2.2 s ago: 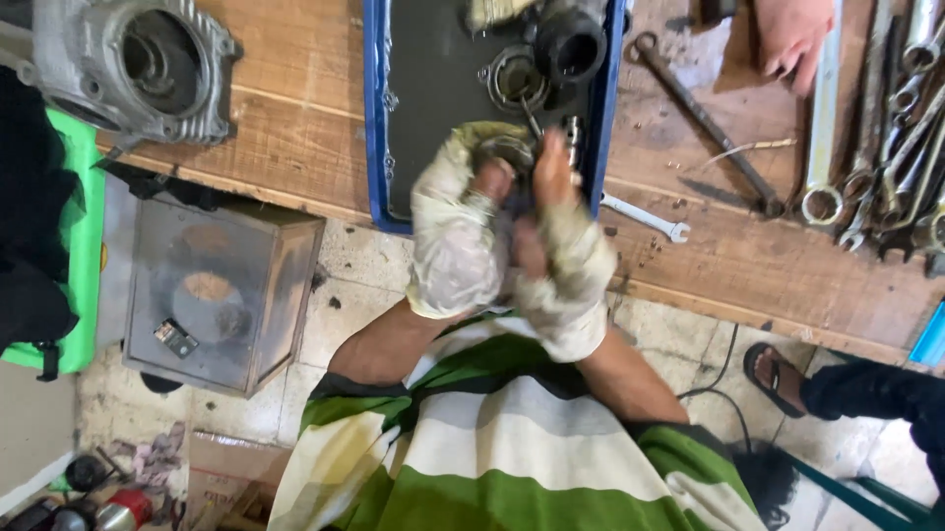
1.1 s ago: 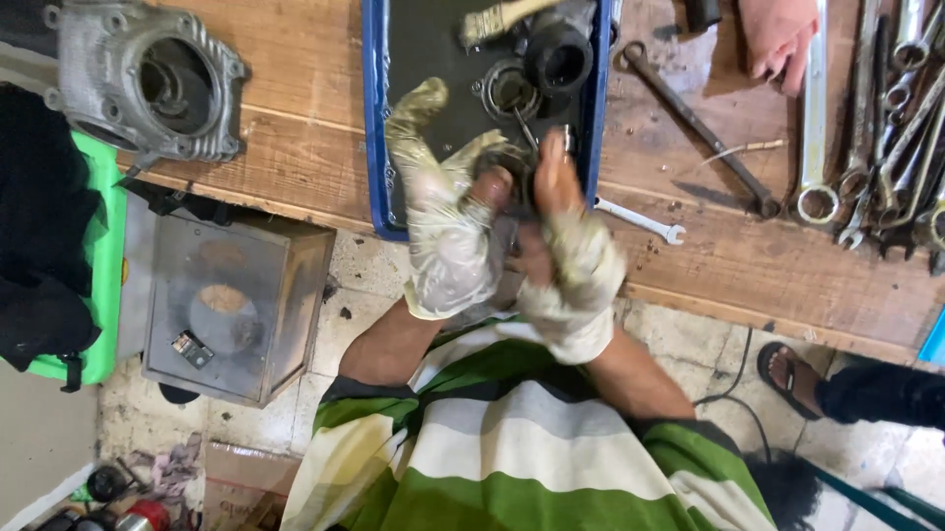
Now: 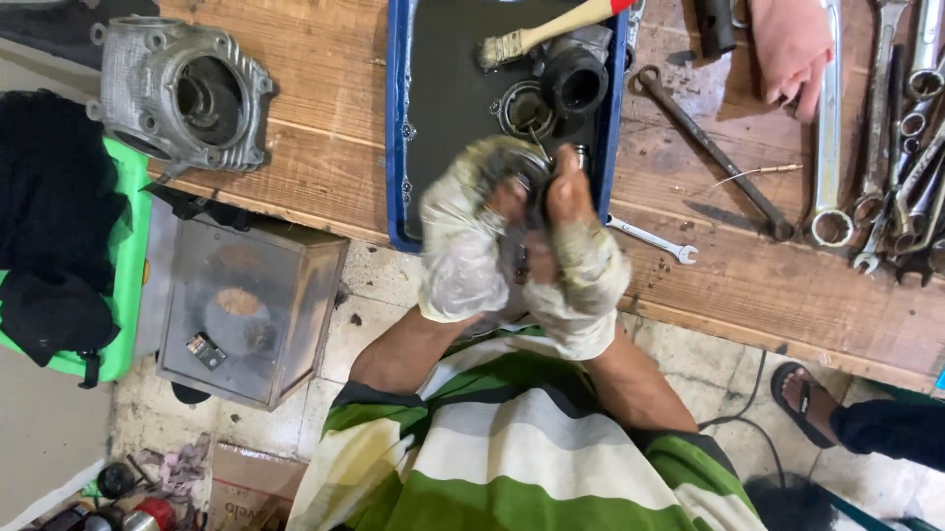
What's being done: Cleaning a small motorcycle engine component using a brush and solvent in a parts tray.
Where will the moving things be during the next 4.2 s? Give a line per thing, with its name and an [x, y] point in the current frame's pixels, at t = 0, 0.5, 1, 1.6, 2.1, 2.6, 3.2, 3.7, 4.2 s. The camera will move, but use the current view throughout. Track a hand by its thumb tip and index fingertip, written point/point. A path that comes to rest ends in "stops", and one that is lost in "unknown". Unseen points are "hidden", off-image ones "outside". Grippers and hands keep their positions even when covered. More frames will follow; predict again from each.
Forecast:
round metal valve cap: [518, 180] [525, 186] [534, 189] [527, 197] [506, 184] [512, 186] [508, 190] [510, 200] [503, 200]
small dark sandpaper piece: [539, 204] [547, 197] [556, 189] [552, 226] [553, 205] [553, 179] [545, 183] [581, 175] [620, 166]
left hand: [432, 166]/[432, 138] [510, 143]/[502, 101] [533, 163]/[525, 115] [497, 171]/[537, 143] [495, 178]/[515, 152] [481, 155]/[533, 138] [470, 170]/[485, 148] [470, 168]/[507, 159] [479, 161]/[528, 167]
right hand: [536, 212]/[555, 166] [552, 236]/[557, 207] [554, 224]/[566, 176] [559, 207]/[569, 174] [536, 255]/[515, 206] [508, 185]/[526, 154] [519, 184]/[518, 183] [514, 215]/[506, 193] [592, 184]/[652, 192]

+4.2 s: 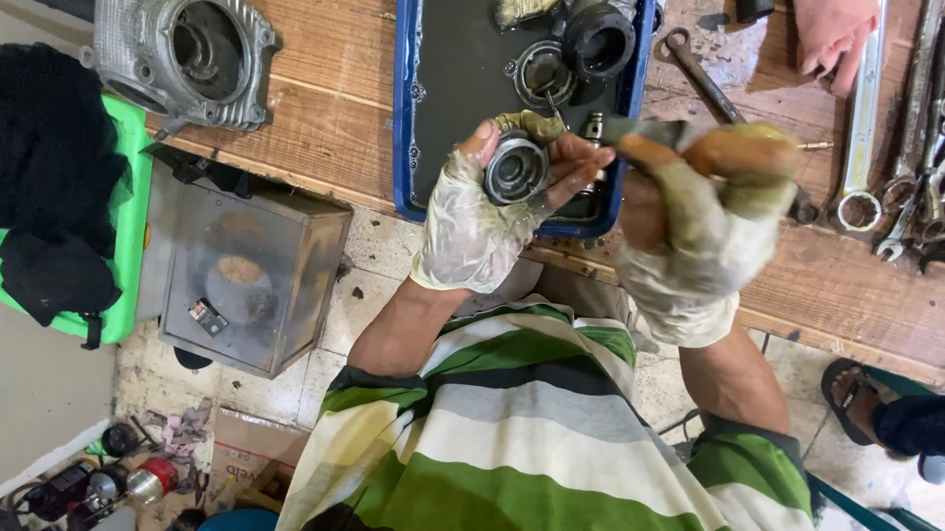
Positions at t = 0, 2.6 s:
left hand: [491, 125]/[544, 133] [511, 135]/[572, 141]
right hand: [611, 153]/[676, 162] [651, 162]/[574, 165]

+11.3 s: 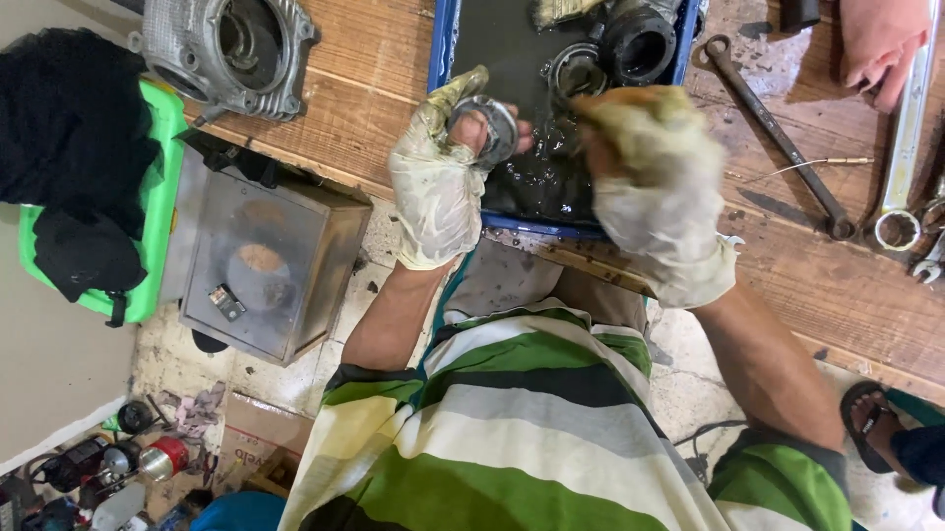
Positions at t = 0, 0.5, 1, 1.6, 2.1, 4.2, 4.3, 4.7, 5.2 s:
round metal valve cap: [484, 130] [487, 110] [501, 113] [493, 111] [506, 103] [503, 110] [502, 112] [490, 121] [502, 135]
wooden brush with red tip: [567, 9] [567, 9] [567, 9] [567, 9] [567, 9] [613, 116] [609, 105] [634, 127] [602, 195]
left hand: [480, 113]/[482, 80] [480, 127]/[462, 86] [490, 119]/[493, 78] [490, 114]/[486, 76] [495, 113]/[491, 71] [447, 132]/[487, 85] [478, 143]/[488, 107] [490, 120]/[504, 85] [479, 108]/[505, 110]
right hand: [579, 127]/[571, 114] [598, 126]/[581, 121] [575, 132]/[571, 78] [548, 163]/[573, 119] outside [577, 101]/[596, 101] [579, 102]/[593, 101] [611, 124]/[628, 115] [583, 178]/[582, 182]

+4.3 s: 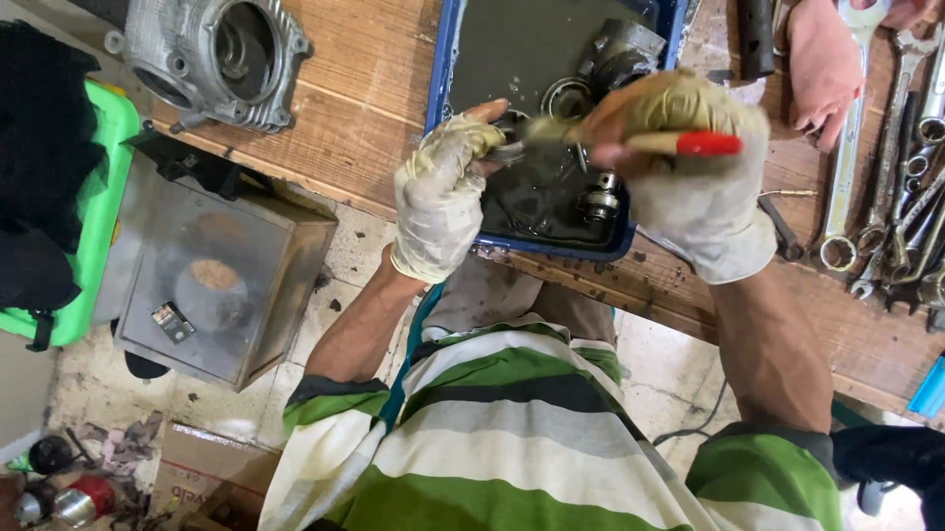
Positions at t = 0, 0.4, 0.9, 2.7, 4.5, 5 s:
round metal valve cap: [505, 137] [499, 145] [507, 159] [484, 157] [503, 160] [487, 134]
wooden brush with red tip: [628, 139] [662, 161] [628, 221] [592, 185] [645, 217] [577, 180]
left hand: [478, 165]/[495, 132] [499, 145]/[513, 113] [489, 133]/[511, 135] [488, 151]/[494, 120] [517, 156]/[518, 138] [470, 132]/[489, 82]
right hand: [587, 133]/[600, 133] [626, 155]/[638, 148] [595, 203]/[590, 206] [639, 140]/[592, 139] [606, 194]/[602, 206] [561, 177]/[561, 165]

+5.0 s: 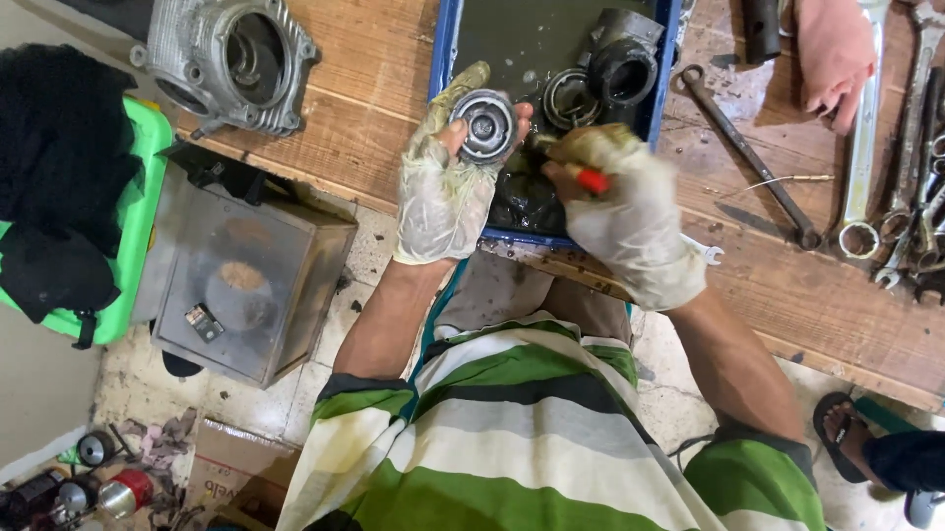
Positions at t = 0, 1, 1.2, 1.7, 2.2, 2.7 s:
round metal valve cap: [483, 125] [513, 146] [512, 147] [490, 128] [504, 134] [509, 150]
wooden brush with red tip: [569, 165] [566, 192] [580, 185] [620, 156] [653, 159] [627, 191]
left hand: [465, 123]/[484, 75] [493, 125]/[519, 105] [488, 126]/[518, 106] [465, 120]/[511, 104] [493, 131]/[499, 92] [530, 160]/[509, 108]
right hand: [560, 167]/[559, 154] [542, 185]/[548, 161] [560, 193]/[560, 174] [590, 149]/[587, 155] [616, 146]/[621, 163] [625, 155]/[619, 175]

